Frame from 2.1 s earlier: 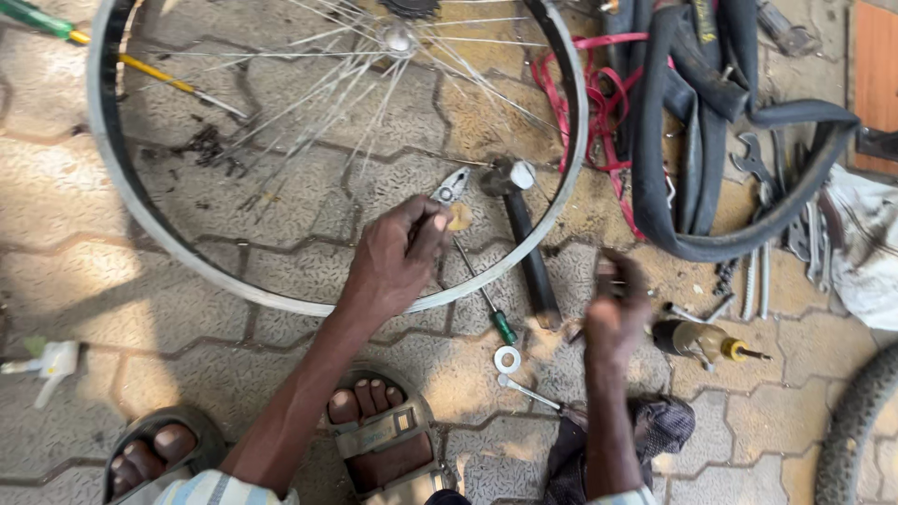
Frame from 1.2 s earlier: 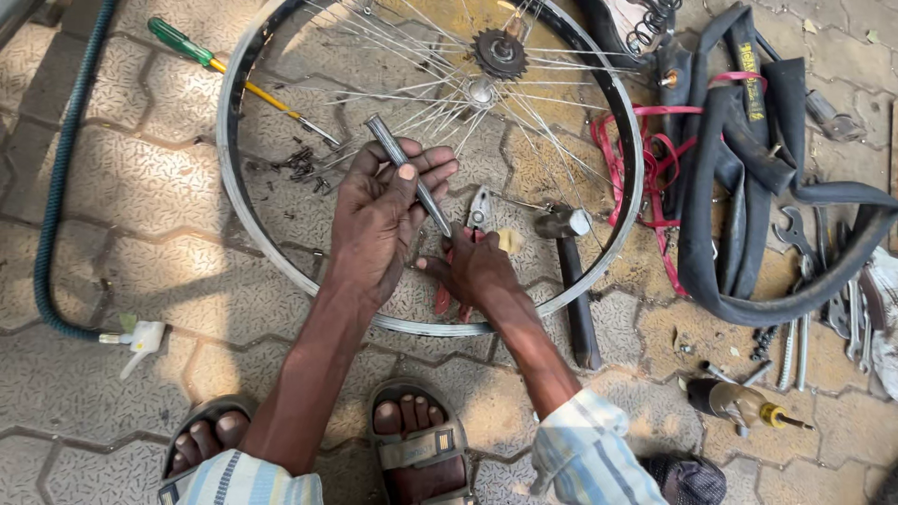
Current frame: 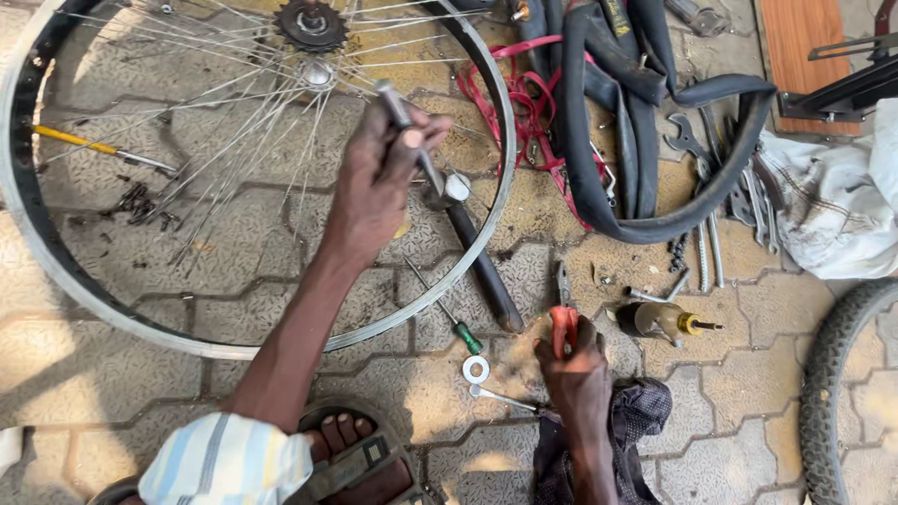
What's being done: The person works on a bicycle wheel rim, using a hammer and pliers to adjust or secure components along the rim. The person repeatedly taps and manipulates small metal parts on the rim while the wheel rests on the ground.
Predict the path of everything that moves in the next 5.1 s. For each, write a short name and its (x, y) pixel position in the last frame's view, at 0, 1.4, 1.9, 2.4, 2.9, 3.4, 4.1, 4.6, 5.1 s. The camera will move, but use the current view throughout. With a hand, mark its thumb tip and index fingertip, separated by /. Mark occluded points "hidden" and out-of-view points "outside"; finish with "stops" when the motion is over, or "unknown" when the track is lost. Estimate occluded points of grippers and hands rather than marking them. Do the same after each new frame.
steel chisel: (411, 140) (430, 148) (437, 149) (457, 135) (474, 132) (504, 143) (499, 144) (427, 121) (415, 121)
long flat steel spanner: hidden hidden (784, 226) (718, 216) (618, 201) (552, 137) (605, 160) (568, 212) (532, 258)
left hand: (421, 132)/(431, 126) (446, 149)/(440, 132) (454, 140)/(452, 140) (474, 133)/(466, 136) (490, 146)/(481, 144) (510, 165)/(512, 148) (509, 159)/(515, 130) (443, 119)/(443, 120) (427, 107)/(430, 107)
right hand: (546, 346)/(572, 330) (722, 202)/(715, 190) (777, 246)/(791, 248) (830, 332)/(796, 329) (580, 312)/(589, 309) (549, 257)/(565, 268) (551, 243)/(557, 229) (559, 270)/(570, 267) (534, 302)/(551, 288)

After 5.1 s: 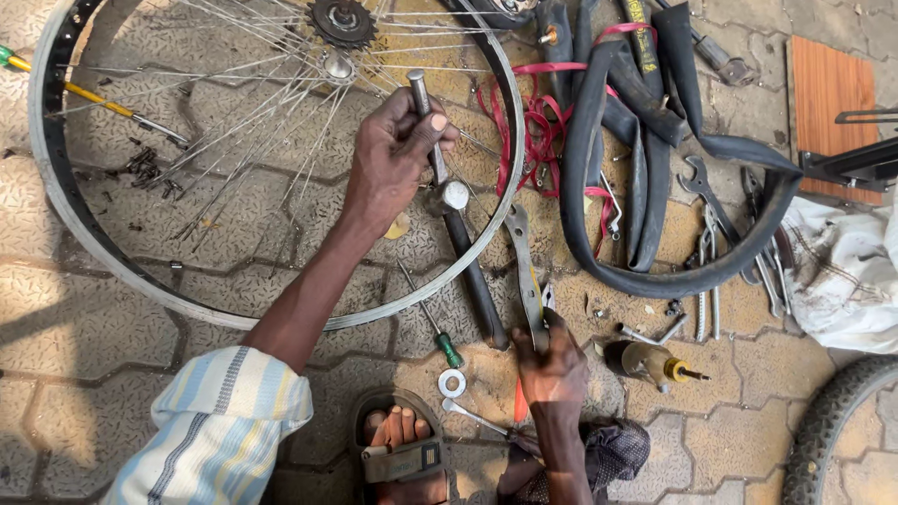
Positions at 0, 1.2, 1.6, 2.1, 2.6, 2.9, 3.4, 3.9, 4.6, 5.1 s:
steel chisel: (428, 126) (463, 141) (480, 147) (502, 165) (500, 163) (501, 160) (505, 161) (498, 144) (499, 156) (503, 156)
long flat steel spanner: (529, 281) (516, 254) (518, 257) (517, 268) (584, 253) (560, 146) (600, 159) (641, 173) (566, 204) (648, 160)
left hand: (442, 114)/(445, 115) (485, 145)/(478, 142) (497, 160)/(480, 155) (502, 178)/(503, 167) (506, 177)/(505, 163) (501, 165)/(498, 160) (515, 168)/(507, 162) (514, 153)/(508, 148) (511, 170)/(498, 165) (508, 171)/(508, 161)
right hand: (524, 325)/(544, 313) (478, 228)/(501, 200) (479, 230)/(501, 204) (514, 297)/(524, 294) (547, 316)/(560, 282) (567, 248)/(591, 243) (778, 336)/(798, 280) (611, 296)/(611, 302) (576, 304)/(592, 270) (649, 262)/(662, 244)

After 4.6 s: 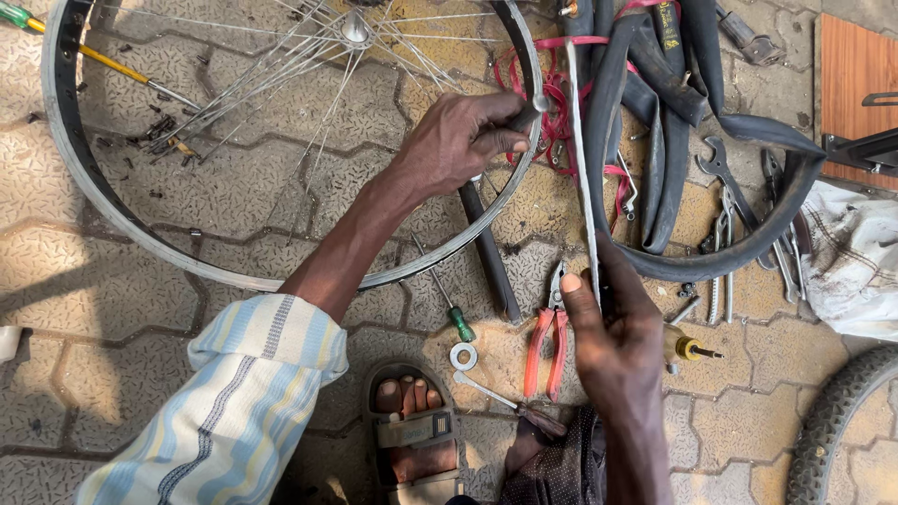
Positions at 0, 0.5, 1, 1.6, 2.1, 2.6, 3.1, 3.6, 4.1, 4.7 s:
steel chisel: (519, 122) (522, 123) (505, 115) (506, 112) (521, 125) (511, 117) (405, 123) (383, 214) stops
long flat steel spanner: (584, 175) (678, 116) (649, 131) (635, 149) (646, 120) (632, 142) (532, 264) (519, 252) (512, 259) (512, 259)
left hand: (527, 145)/(513, 141) (523, 146)/(524, 137) (521, 137)/(523, 127) (520, 132)/(505, 133) (521, 145)/(521, 137) (527, 130)/(525, 116) (417, 111)/(422, 111) (421, 149)/(448, 112) (470, 126)/(461, 115) (466, 108)/(470, 102)
right hand: (589, 279)/(605, 247) (668, 229)/(681, 213) (587, 231)/(594, 242) (593, 263)/(597, 277) (620, 235)/(647, 242) (572, 245)/(589, 241) (534, 318)/(546, 322) (493, 245)/(511, 230) (530, 157)/(547, 118) (547, 153)/(563, 126)

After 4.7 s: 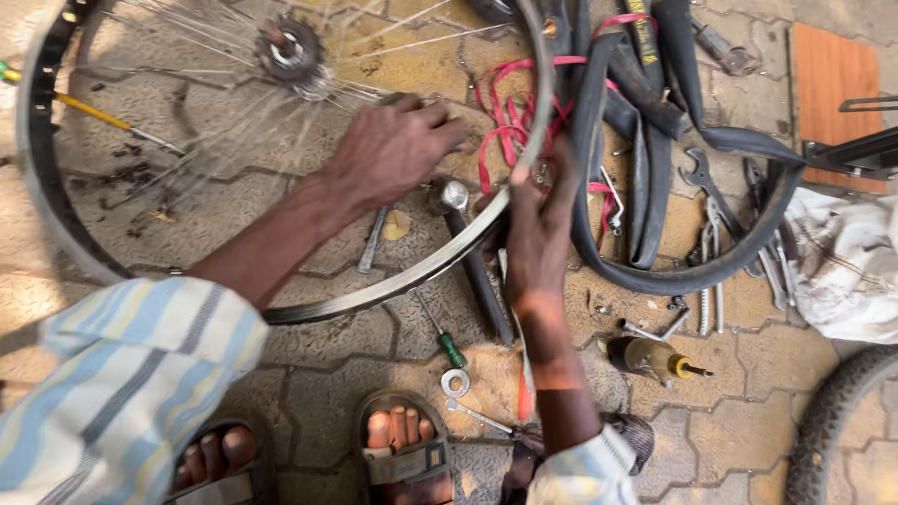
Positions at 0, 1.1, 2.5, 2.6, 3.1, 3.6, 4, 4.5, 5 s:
red-handled pliers: hidden (523, 356) (493, 280) (493, 280) (493, 288) (492, 300) (492, 311) (482, 294) (471, 288)
spoked bicycle wheel: (288, 91) (281, 94) (282, 104) (283, 107) (276, 116) (281, 110) (280, 116) (265, 115) (267, 119)
left hand: (448, 132)/(452, 125) (450, 149)/(445, 131) (438, 170)/(453, 161) (437, 171)/(454, 162) (457, 191)/(434, 193) (473, 202)/(451, 204) (465, 208)/(455, 205) (459, 194)/(426, 198) (438, 202)/(432, 201)
right hand: (530, 177)/(545, 148) (512, 396)/(523, 395) (491, 297)/(474, 287) (494, 292)/(479, 283) (496, 316)/(495, 299) (478, 346)/(474, 341) (476, 369)/(471, 352) (477, 322)/(453, 323) (461, 317)/(453, 318)

